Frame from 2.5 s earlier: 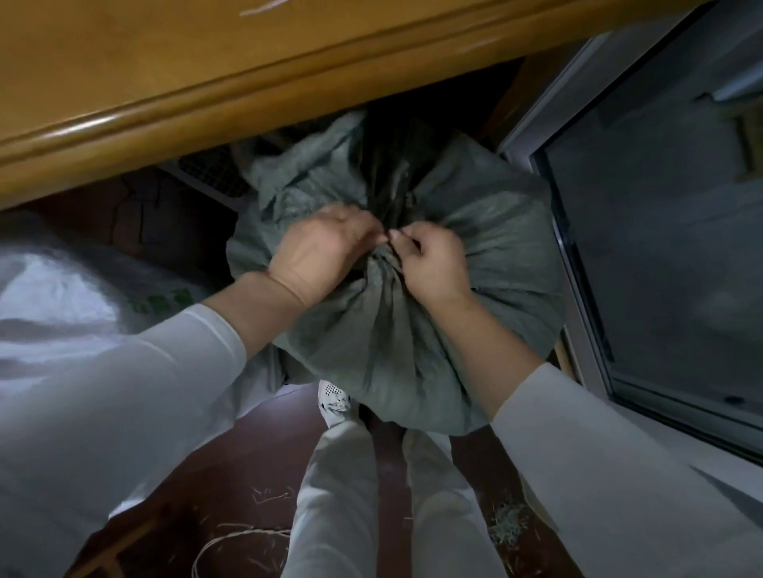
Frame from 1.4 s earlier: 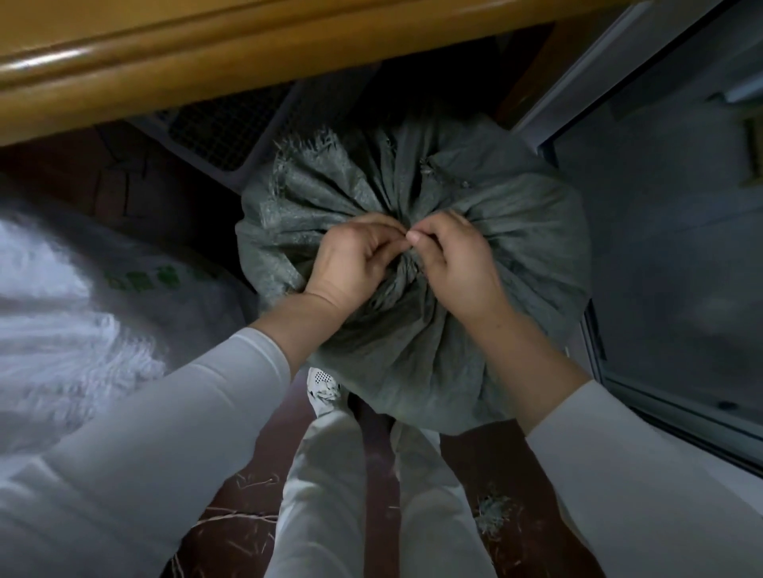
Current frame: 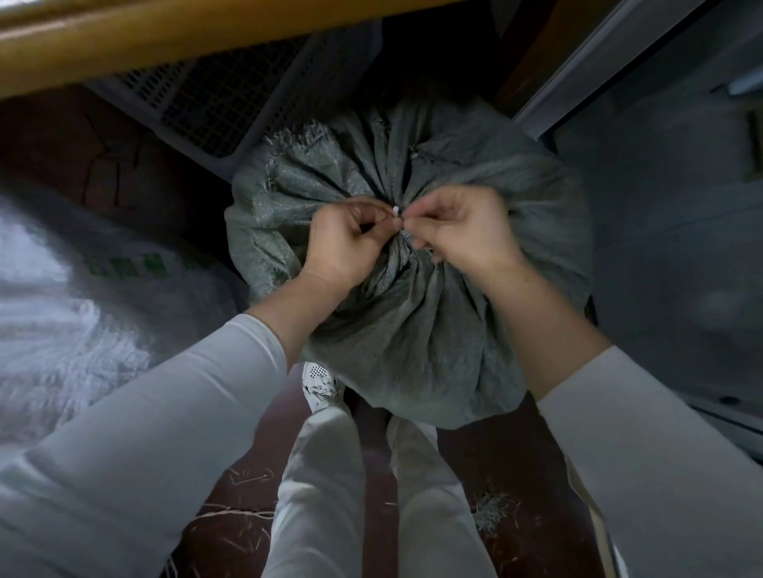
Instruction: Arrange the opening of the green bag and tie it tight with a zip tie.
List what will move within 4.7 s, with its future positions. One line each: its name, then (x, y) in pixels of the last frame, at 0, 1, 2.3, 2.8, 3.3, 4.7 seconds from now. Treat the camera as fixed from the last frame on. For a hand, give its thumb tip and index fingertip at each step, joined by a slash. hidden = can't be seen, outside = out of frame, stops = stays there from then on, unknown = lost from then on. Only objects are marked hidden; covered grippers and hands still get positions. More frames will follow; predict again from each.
white zip tie: (397, 214) (402, 233) (390, 222) (393, 222) (395, 223) (398, 226)
left hand: (396, 217)/(394, 224) (388, 229)/(403, 225) (386, 226)/(383, 211) (390, 229)/(385, 215) (390, 227)/(374, 200) (395, 228)/(368, 222)
right hand: (405, 224)/(403, 221) (404, 237)/(407, 236) (394, 228)/(399, 230) (387, 228)/(398, 231) (390, 230)/(402, 231) (404, 243)/(410, 238)

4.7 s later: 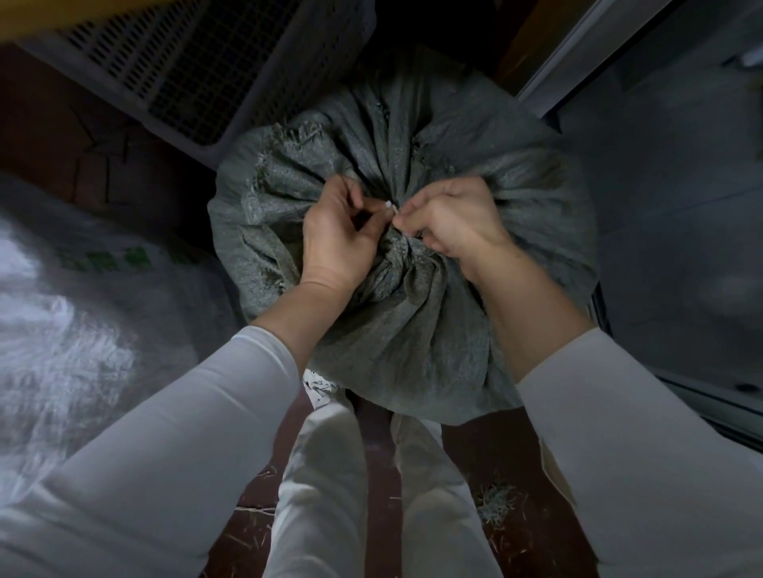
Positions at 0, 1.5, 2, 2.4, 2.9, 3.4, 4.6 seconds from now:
green woven sack: (404, 243) (402, 243) (412, 243) (407, 245) (406, 249) (414, 255) (404, 257)
white zip tie: (391, 209) hidden (419, 207) (414, 225) hidden hidden (399, 214)
left hand: (388, 211)/(358, 204) (383, 227)/(376, 222) (424, 233)/(413, 211) (400, 237)/(398, 224) (417, 233)/(407, 231) (428, 253)/(415, 255) (390, 203)/(395, 212)
right hand: (398, 227)/(404, 221) (401, 219)/(398, 209) (428, 174)/(423, 178) (423, 179)/(407, 143) (429, 223)/(439, 224) (442, 225)/(440, 236) (401, 219)/(396, 210)

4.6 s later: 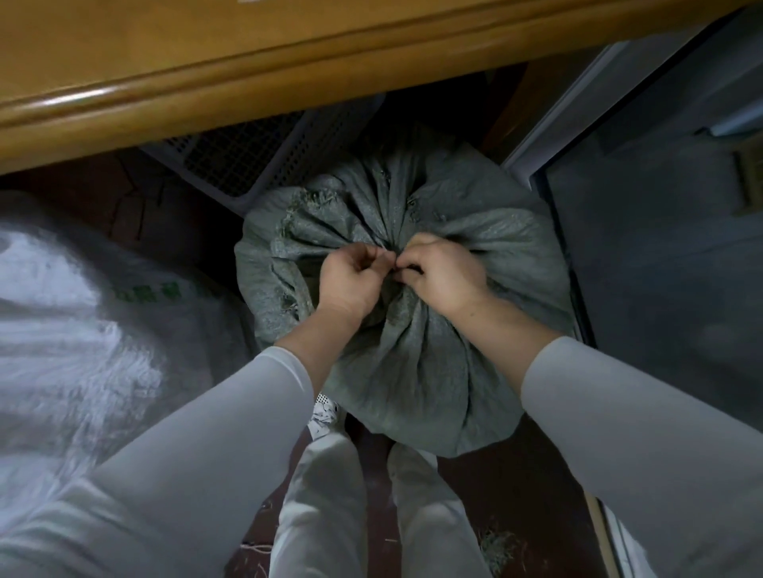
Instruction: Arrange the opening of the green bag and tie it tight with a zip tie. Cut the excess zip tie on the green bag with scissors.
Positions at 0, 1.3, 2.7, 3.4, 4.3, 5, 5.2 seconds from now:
green woven sack: (405, 296) (391, 301) stops
white zip tie: (395, 262) (395, 243) hidden hidden hidden (397, 260) (400, 259)
black-handled scissors: hidden hidden outside outside outside (498, 246) (499, 278)
left hand: (387, 253)/(391, 261) (348, 247)/(355, 233) outside outside outside (386, 244)/(376, 233) (403, 234)/(394, 232)
right hand: (396, 267)/(392, 259) (436, 246)/(415, 232) outside outside outside (494, 282)/(480, 292) (474, 311)/(514, 322)

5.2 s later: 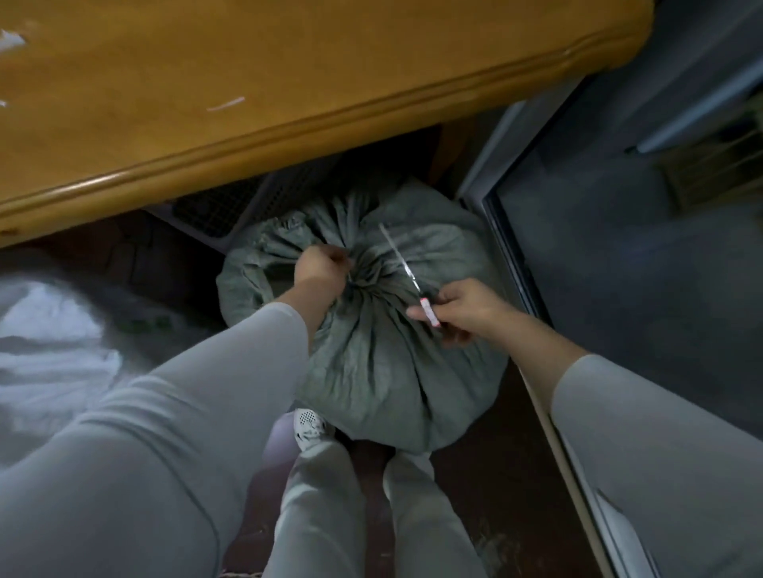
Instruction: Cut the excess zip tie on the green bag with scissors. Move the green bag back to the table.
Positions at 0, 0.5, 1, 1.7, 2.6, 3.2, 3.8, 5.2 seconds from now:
white zip tie: (353, 279) (347, 270) (345, 265) (347, 273) (347, 273) (347, 273) (347, 273) hidden
black-handled scissors: (415, 285) (387, 289) (375, 280) (385, 277) (46, 82) (7, 80) (25, 93) (25, 93)
left hand: (351, 258)/(346, 257) (343, 244)/(338, 252) (345, 241)/(335, 252) (331, 223)/(337, 240) outside outside (172, 207)/(197, 213) (307, 277)/(313, 272)
right hand: (404, 313)/(436, 319) (390, 296)/(414, 280) (372, 288)/(399, 270) (393, 284)/(414, 271) (71, 108)/(99, 113) (20, 103)/(54, 61) (267, 124)/(279, 135) (356, 270)/(364, 257)

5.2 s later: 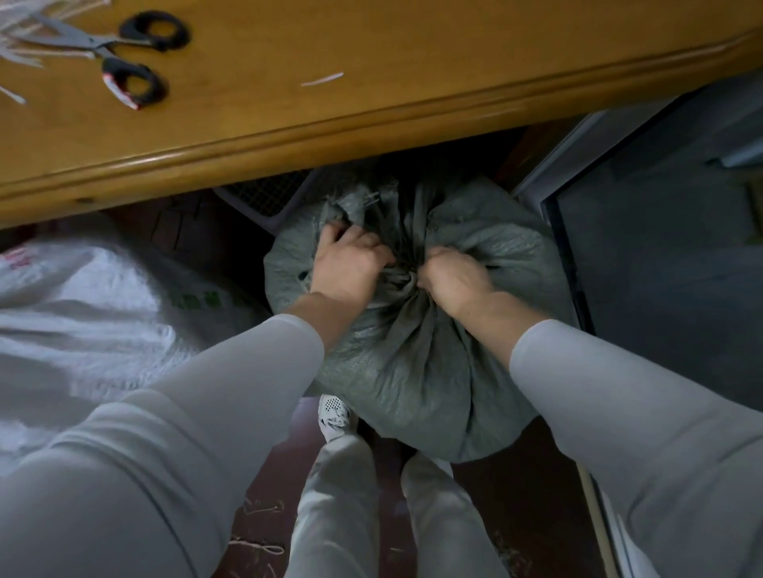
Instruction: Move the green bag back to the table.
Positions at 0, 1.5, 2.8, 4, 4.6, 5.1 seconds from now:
green woven sack: (420, 310) (432, 326) outside hidden hidden hidden
left hand: (373, 276)/(378, 270) (440, 364)/(400, 260) unknown
right hand: (422, 273)/(430, 259) (454, 285)/(452, 280) unknown

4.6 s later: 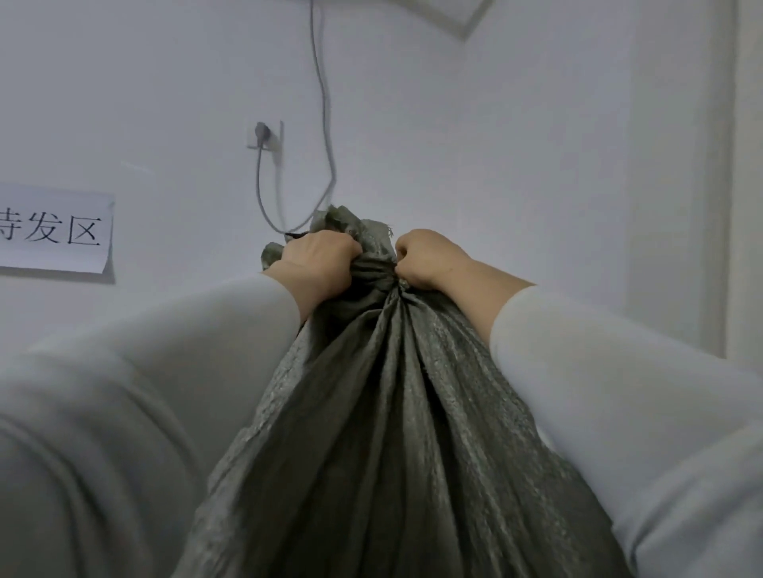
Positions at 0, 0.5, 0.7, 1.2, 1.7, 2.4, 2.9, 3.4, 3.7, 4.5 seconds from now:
green woven sack: (399, 447) (387, 467) (382, 469) (406, 473) (423, 488) (396, 502) (398, 518) (395, 533) (395, 533) (402, 558)
left hand: (339, 263)/(354, 267) (347, 303)/(356, 300) (381, 323)/(365, 282) (389, 401)/(383, 357) (389, 384)/(359, 364) (393, 437)/(374, 385) (327, 430)/(329, 391) (337, 465)/(341, 427) (330, 483)/(335, 439) (261, 553)/(262, 476)
right hand: (404, 267)/(399, 268) (392, 301)/(385, 302) (399, 303)/(400, 302) (415, 329)/(413, 331) (417, 433)/(406, 372) (400, 403)/(419, 365) (337, 473)/(375, 405) (343, 472)/(372, 425) (338, 490)/(365, 437) (290, 536)/(316, 466)

